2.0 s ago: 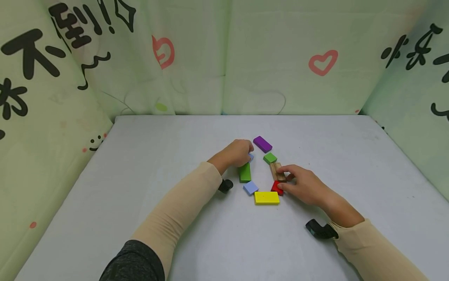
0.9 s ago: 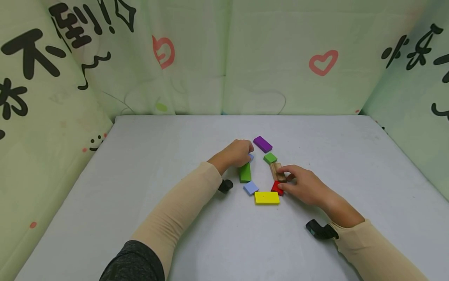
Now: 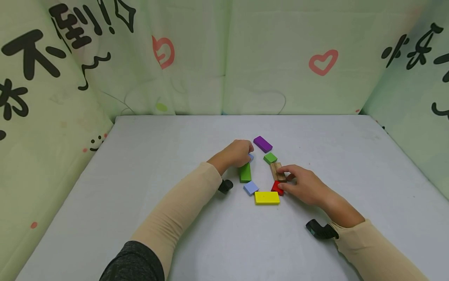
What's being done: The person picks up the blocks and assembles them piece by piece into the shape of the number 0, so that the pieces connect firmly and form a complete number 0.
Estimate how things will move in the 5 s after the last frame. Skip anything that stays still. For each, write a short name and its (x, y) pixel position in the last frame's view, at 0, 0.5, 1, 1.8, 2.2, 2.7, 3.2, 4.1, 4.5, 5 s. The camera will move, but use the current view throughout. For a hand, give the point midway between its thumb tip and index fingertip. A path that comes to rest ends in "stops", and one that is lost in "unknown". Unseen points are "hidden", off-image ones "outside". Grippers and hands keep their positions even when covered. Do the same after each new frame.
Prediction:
left hand: (257, 154) (257, 153) (255, 156) (254, 164) (254, 169) (257, 176) stops

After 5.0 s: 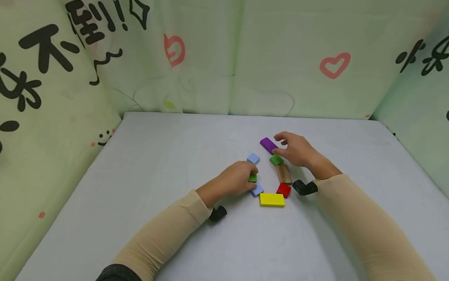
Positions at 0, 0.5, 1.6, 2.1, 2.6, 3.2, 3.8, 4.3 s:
purple rectangular block: (269, 146) (268, 145) (265, 148) (262, 151) stops
right hand: (279, 145) (275, 144) (270, 146) (268, 148) (267, 150) unknown

